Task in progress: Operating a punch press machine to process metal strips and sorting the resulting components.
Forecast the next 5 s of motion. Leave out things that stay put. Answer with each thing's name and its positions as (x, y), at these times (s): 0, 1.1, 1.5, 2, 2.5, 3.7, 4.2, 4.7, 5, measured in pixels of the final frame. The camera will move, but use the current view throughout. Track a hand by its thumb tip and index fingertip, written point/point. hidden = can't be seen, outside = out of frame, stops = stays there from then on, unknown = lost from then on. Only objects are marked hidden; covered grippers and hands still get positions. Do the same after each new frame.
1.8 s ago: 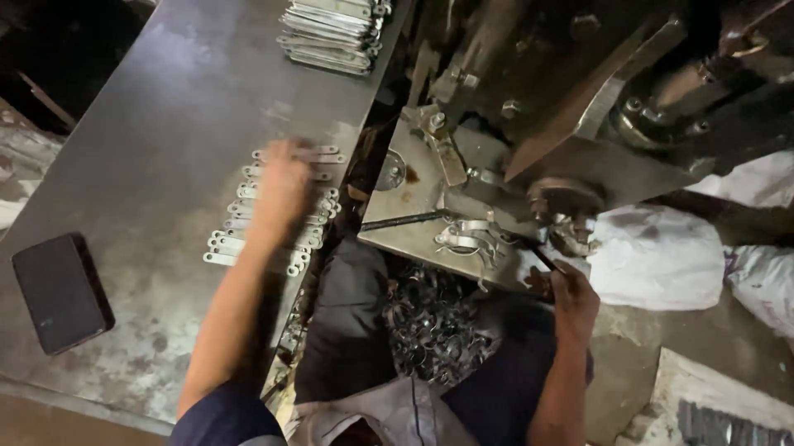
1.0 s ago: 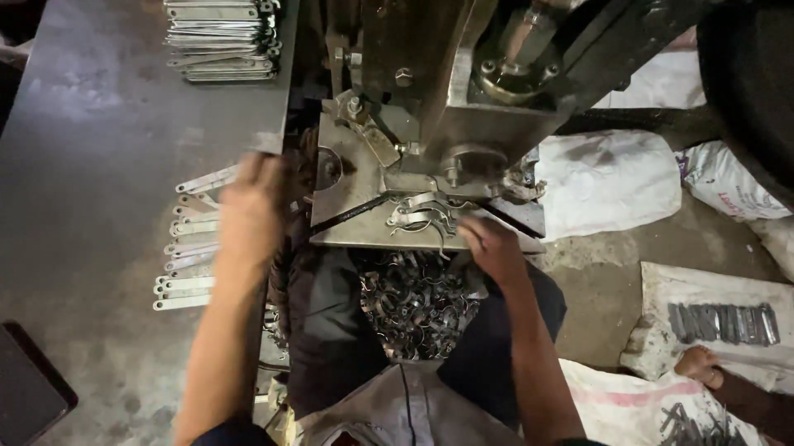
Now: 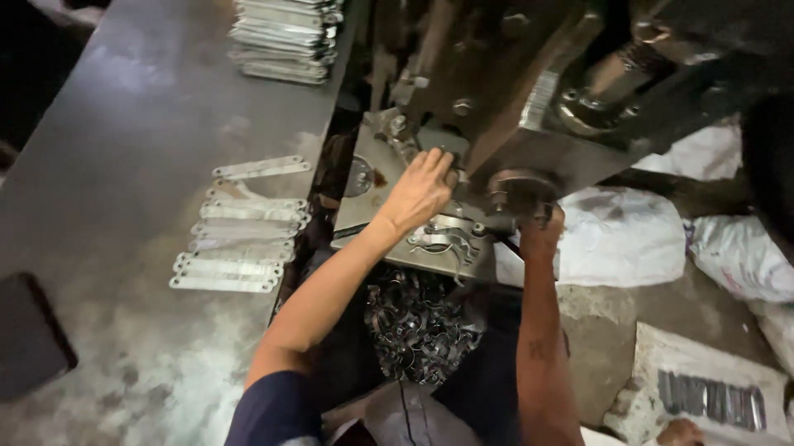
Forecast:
metal strip with end holes: (261, 167) (406, 192) (459, 201) hidden hidden hidden hidden hidden hidden
metal strip with end holes: hidden (309, 161) (309, 161) (309, 161) (261, 160) (501, 190) hidden hidden hidden
left hand: (447, 190)/(449, 175) (306, 158)/(317, 143) (437, 176)/(438, 172) (449, 182)/(444, 173) (315, 155)/(322, 139) (443, 173)/(445, 166) (453, 181)/(453, 168) (359, 212)/(371, 192) (230, 256)/(226, 231)
right hand: (530, 197)/(529, 195) (492, 268)/(495, 259) (489, 219)/(485, 212) (520, 204)/(533, 195) (542, 231)/(543, 223) (501, 218)/(489, 214) (536, 199)/(539, 198) (556, 248)/(553, 241) (531, 269)/(530, 267)

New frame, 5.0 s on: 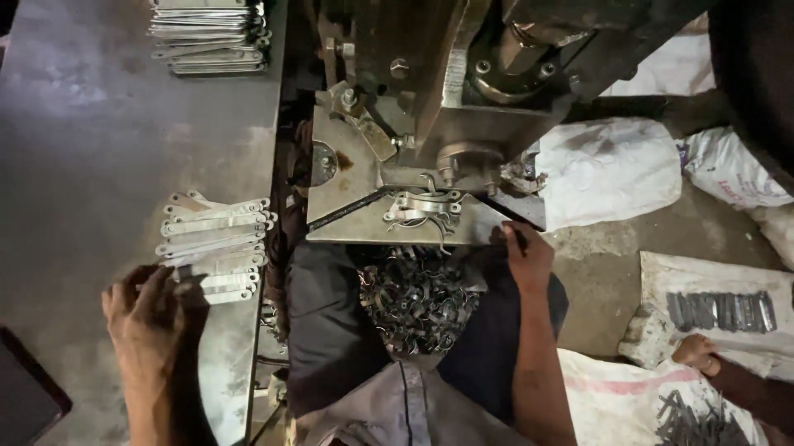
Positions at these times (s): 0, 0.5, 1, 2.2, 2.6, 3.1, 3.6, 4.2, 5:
bunch of curved metal clamps: (423, 209) (423, 209) (423, 209) (423, 209) (423, 209) (423, 209) (402, 221) (408, 272) hidden
left hand: (184, 285)/(172, 260) (219, 258)/(198, 246) (217, 255)/(191, 248) (220, 257)/(184, 246) (218, 261)/(209, 247) (209, 265)/(203, 247) (202, 264)/(198, 251) (194, 266)/(183, 253) (187, 265)/(174, 263)
right hand: (510, 224)/(510, 222) (493, 220)/(511, 201) (486, 221)/(498, 201) (497, 230)/(507, 211) (495, 227)/(505, 208) (459, 220)/(468, 201) (408, 220)/(422, 195) (404, 308)/(402, 276) (395, 321)/(394, 302)

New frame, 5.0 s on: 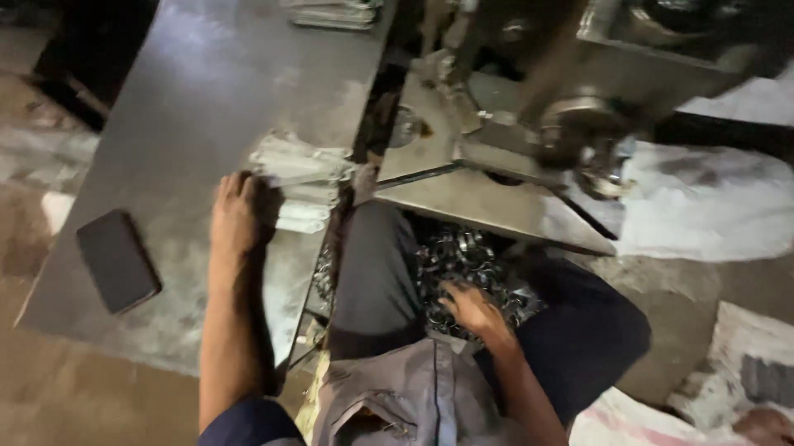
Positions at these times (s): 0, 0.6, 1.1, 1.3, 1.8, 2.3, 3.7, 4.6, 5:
metal strip with end holes: hidden (490, 170) hidden hidden hidden hidden (484, 192) stops
metal strip with end holes: hidden hidden hidden hidden hidden hidden (299, 148) (316, 153) (308, 149)
left hand: (273, 193)/(263, 188) (466, 138)/(465, 128) (478, 140)/(480, 124) (484, 131)/(483, 116) (481, 135)/(488, 112) (256, 152)/(262, 149) (486, 140)/(491, 124) (267, 163)/(273, 159) (275, 161)/(265, 157)
right hand: (441, 300)/(443, 282) (530, 201)/(513, 189) (570, 162)/(582, 148) (566, 152)/(578, 136) (576, 149)/(593, 131) (563, 234)/(566, 228) (586, 149)/(592, 142) (566, 221)/(571, 213) (547, 218)/(552, 210)

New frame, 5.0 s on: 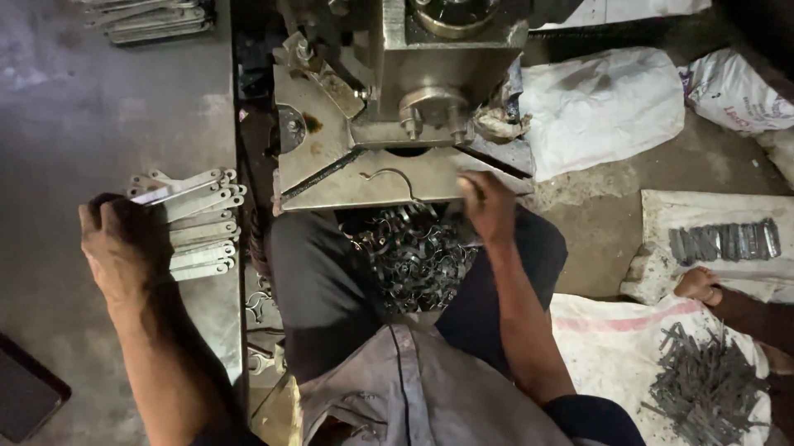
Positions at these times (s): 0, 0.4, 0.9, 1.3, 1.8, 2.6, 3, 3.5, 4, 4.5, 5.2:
metal strip with end holes: (393, 171) (387, 185) (393, 204) (389, 209) (392, 217) (375, 243) hidden hidden hidden hidden hidden
metal strip with end holes: (176, 187) (177, 187) (158, 177) (160, 177) (147, 183) (426, 109) hidden hidden hidden (408, 192) hidden
metal strip with end holes: hidden hidden hidden hidden hidden (164, 189) (166, 194) (168, 201) (191, 185) (412, 123) hidden
left hand: (147, 208)/(132, 208) (134, 209)/(131, 214) (111, 207)/(121, 205) (114, 209)/(126, 204) (94, 208)/(102, 208) (369, 103)/(372, 91) (375, 122)/(369, 111) (142, 214)/(137, 192) (144, 186)/(151, 179) (374, 104)/(371, 97) (243, 188)/(241, 157)
right hand: (458, 184)/(461, 174) (399, 193)/(406, 180) (405, 232)/(403, 225) (403, 233)/(396, 229) (406, 237)/(400, 229) (475, 129)/(465, 123) (482, 114)/(502, 91) (498, 189)/(502, 183) (471, 193)/(473, 182) (460, 147)/(441, 145) (494, 163)/(498, 157)

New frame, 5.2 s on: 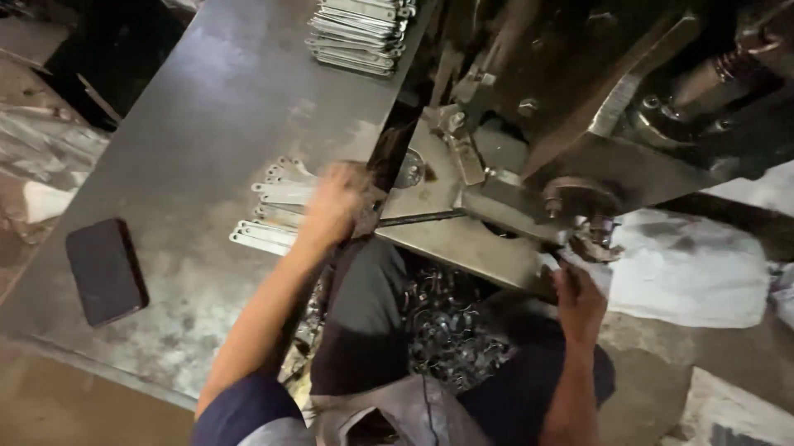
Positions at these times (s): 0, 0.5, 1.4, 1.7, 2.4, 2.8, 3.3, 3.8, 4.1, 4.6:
metal strip with end holes: hidden (307, 184) hidden hidden hidden hidden (486, 239) stops
metal strip with end holes: hidden hidden hidden hidden (316, 174) (316, 159) (516, 198) hidden hidden hidden
left hand: (352, 199)/(363, 175) (269, 188)/(272, 180) (491, 191)/(497, 179) (486, 189)/(493, 174) (278, 169)/(281, 168) (290, 159)/(294, 157) (495, 175)/(497, 171) (482, 188)/(487, 173) (325, 184)/(327, 164) (274, 177)/(282, 166)
right hand: (566, 269)/(571, 265) (542, 279)/(545, 274) (567, 225)/(590, 212) (572, 227)/(584, 219) (558, 280)/(562, 277) (531, 277)/(534, 268) (547, 237)/(539, 223) (574, 225)/(586, 211) (558, 291)/(565, 285) (552, 287)/(555, 283)

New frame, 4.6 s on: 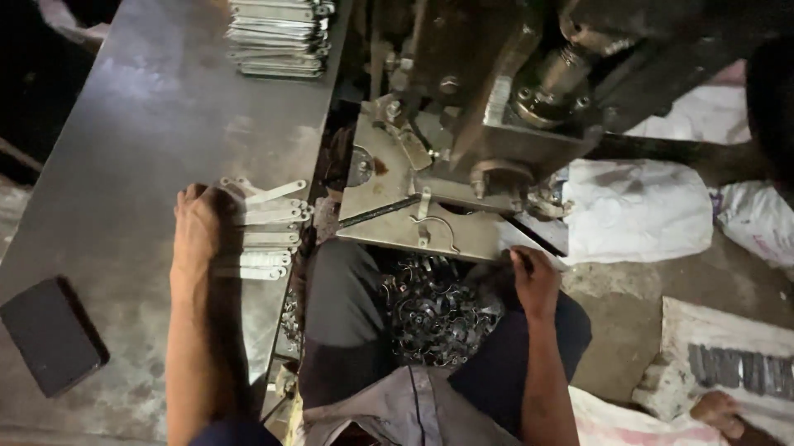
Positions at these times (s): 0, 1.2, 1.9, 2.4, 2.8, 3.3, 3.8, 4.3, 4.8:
metal strip with end holes: (267, 195) (406, 212) hidden hidden hidden (456, 219) stops
metal strip with end holes: hidden hidden hidden (264, 203) (268, 206) (460, 179) hidden hidden hidden
metal strip with end holes: hidden hidden hidden hidden hidden hidden hidden (250, 215) (309, 202)
left hand: (214, 205)/(220, 192) (380, 190)/(384, 181) (428, 171)/(428, 159) (225, 211)/(223, 195) (234, 203)/(239, 198) (431, 157)/(431, 152) (435, 173)/(442, 158) (217, 231)/(212, 219) (310, 201)/(316, 184)
right hand: (513, 254)/(516, 249) (467, 212)/(471, 194) (520, 189)/(532, 173) (532, 249)/(531, 247) (505, 257)/(506, 251) (496, 204)/(492, 193) (530, 186)/(549, 172) (519, 252)/(520, 250) (481, 229)/(489, 214)

